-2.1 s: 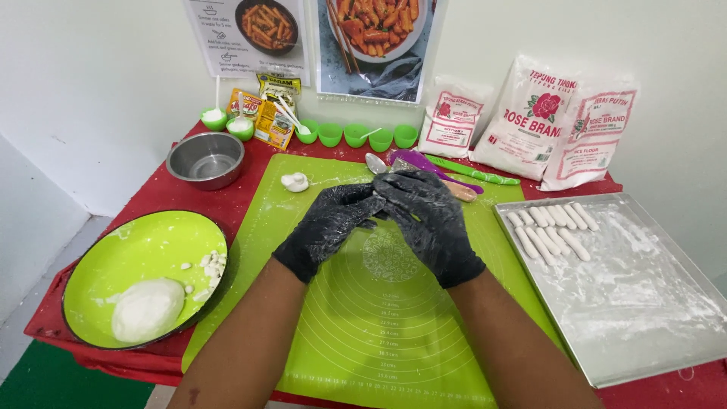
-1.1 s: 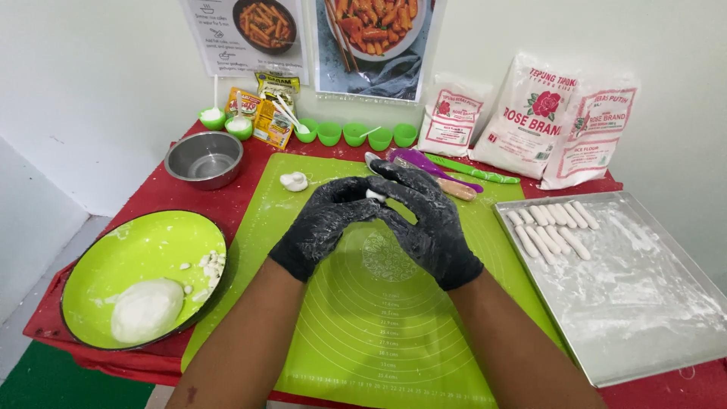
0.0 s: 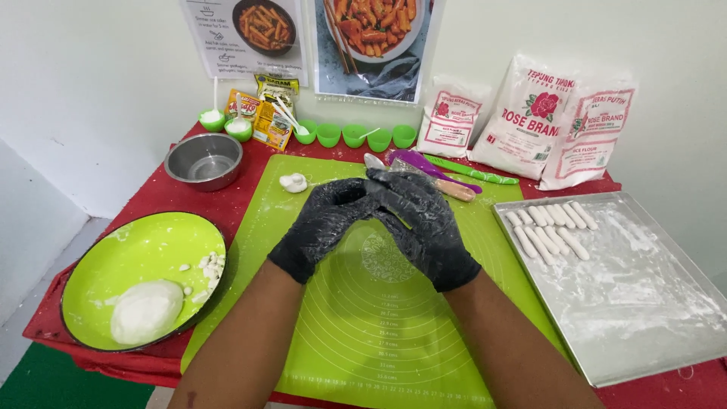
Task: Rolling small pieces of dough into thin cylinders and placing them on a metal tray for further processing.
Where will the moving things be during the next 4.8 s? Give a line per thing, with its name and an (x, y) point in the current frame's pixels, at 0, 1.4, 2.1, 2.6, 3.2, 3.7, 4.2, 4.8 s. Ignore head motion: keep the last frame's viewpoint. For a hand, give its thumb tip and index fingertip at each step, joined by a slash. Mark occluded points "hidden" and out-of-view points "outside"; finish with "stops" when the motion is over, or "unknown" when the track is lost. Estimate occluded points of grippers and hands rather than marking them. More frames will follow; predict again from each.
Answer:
small white dough piece: hidden hidden (371, 202) (388, 192) (385, 189) stops
left hand: (382, 191)/(382, 181) (361, 176)/(395, 176) (314, 161)/(323, 137) (388, 184)/(388, 171) (384, 183)/(386, 182) (383, 182)/(386, 177) (389, 187)/(388, 172) (388, 193)/(385, 165)
right hand: (367, 208)/(366, 186) (404, 209)/(415, 181) (348, 214)/(351, 187) (385, 195)/(375, 158) (387, 193)/(384, 172) (383, 197)/(385, 167) (391, 190)/(390, 167) (390, 188)/(392, 171)

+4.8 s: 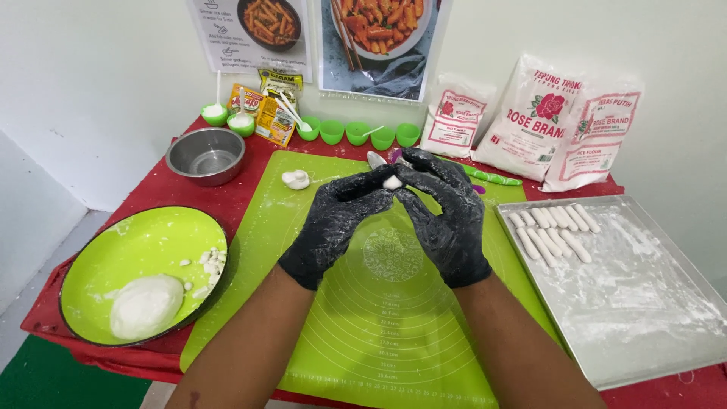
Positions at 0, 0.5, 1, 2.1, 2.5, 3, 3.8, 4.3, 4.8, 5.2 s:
left hand: (392, 191)/(389, 163) (391, 186)/(384, 153) (390, 186)/(393, 172) (391, 188)/(388, 165) (391, 191)/(388, 167) (392, 184)/(392, 165) (381, 183)/(388, 183) (386, 184)/(393, 184) (392, 187)/(390, 175) (390, 184)/(391, 173)
right hand: (396, 186)/(398, 169) (391, 195)/(392, 164) (386, 198)/(391, 162) (397, 187)/(400, 167) (402, 187)/(400, 168) (392, 199)/(393, 173) (387, 199)/(388, 168) (390, 200)/(396, 176) (394, 190)/(396, 172) (398, 182)/(396, 171)

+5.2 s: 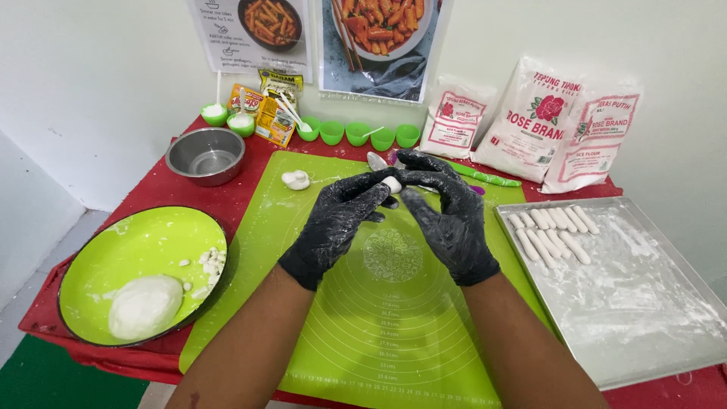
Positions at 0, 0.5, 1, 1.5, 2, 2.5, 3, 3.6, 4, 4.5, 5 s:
small white dough piece: (391, 184) (385, 182) (401, 194) (393, 196) (393, 192) (393, 196) (410, 238) (428, 280) (435, 291) (427, 275) (421, 261)
left hand: (391, 185)/(392, 173) (392, 182)/(391, 170) (385, 181)/(395, 188) (390, 181)/(395, 188) (390, 187)/(399, 190) (390, 182)/(396, 193) (358, 165)/(381, 181) (385, 195)/(386, 197) (398, 202)/(396, 182) (392, 332)/(366, 269) (389, 329)/(364, 269)
right hand: (400, 182)/(398, 171) (398, 190)/(393, 168) (389, 201)/(395, 175) (384, 204)/(391, 178) (409, 195)/(392, 165) (388, 205)/(390, 169) (394, 213)/(393, 202) (424, 296)/(417, 259) (436, 339)/(437, 288) (406, 318)/(414, 256) (415, 301)/(420, 243)

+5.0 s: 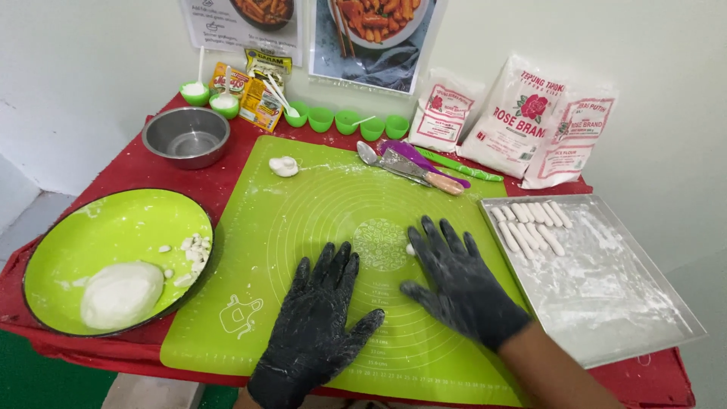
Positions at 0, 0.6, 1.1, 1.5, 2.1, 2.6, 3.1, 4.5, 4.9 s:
small white dough piece: (411, 249) (412, 252) (418, 257) (423, 262) (414, 254) (408, 249) (424, 268) (417, 258) (406, 225)
right hand: (404, 288)/(411, 231) (392, 283)/(407, 225) (371, 214)/(387, 172) (420, 328)/(423, 263) (367, 232)/(389, 187) (389, 280)/(405, 222) (418, 337)/(431, 267) (414, 329)/(424, 263) (386, 235)/(402, 185)

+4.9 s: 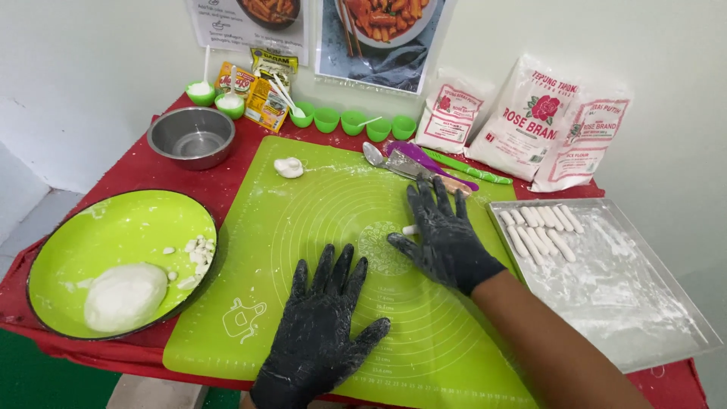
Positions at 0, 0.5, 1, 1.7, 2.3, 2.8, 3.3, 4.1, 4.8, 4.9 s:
small white dough piece: (412, 229) (429, 267) (412, 238) (436, 282) (412, 235) (419, 259) (419, 262) (419, 267) (420, 246) (419, 239)
right hand: (392, 239)/(409, 188) (432, 339)/(440, 269) (393, 258)/(410, 201) (449, 353)/(460, 280) (389, 233)/(412, 185) (409, 320)/(421, 254) (393, 297)/(410, 232) (409, 325)/(420, 260) (401, 262)/(419, 208) (399, 243)/(416, 196)

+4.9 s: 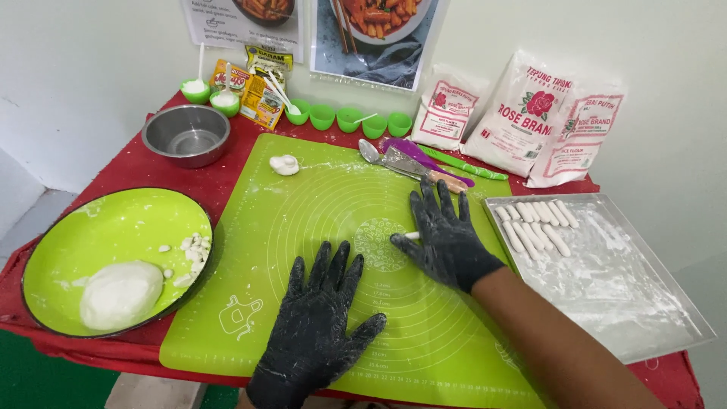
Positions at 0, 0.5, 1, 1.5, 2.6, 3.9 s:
small white dough piece: (415, 235) (429, 266) (428, 259) (425, 244) (437, 277) (437, 281)
right hand: (395, 240)/(412, 193) (437, 326)/(441, 260) (422, 300)/(437, 237) (418, 275)/(427, 216) (437, 339)/(440, 278) (440, 288)/(426, 275)

